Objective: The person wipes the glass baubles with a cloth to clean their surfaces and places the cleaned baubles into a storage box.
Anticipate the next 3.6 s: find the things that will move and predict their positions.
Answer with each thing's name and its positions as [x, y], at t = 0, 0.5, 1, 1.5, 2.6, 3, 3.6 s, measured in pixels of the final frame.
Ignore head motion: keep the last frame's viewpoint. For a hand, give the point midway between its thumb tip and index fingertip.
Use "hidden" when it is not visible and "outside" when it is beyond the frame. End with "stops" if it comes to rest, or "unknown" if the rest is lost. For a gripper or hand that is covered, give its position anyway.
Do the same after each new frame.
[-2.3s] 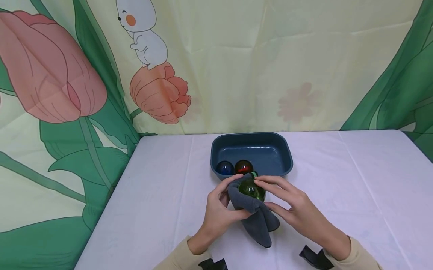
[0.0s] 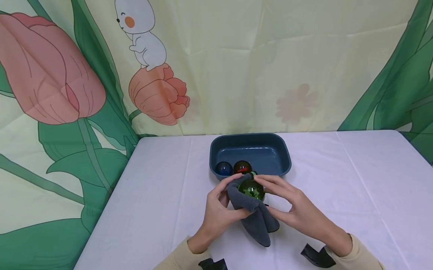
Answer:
green glass ball: [252, 191] [254, 190] [262, 184] [271, 174] [264, 162] stops
dark gray cloth with green trim: [253, 213] [256, 212] [261, 205] [257, 202] [242, 209] [239, 212] [236, 214]
left hand: [249, 191] [252, 190] [255, 186] [252, 188] [226, 202] [222, 207] [217, 214]
right hand: [262, 194] [261, 197] [266, 187] [273, 176] [266, 163] stops

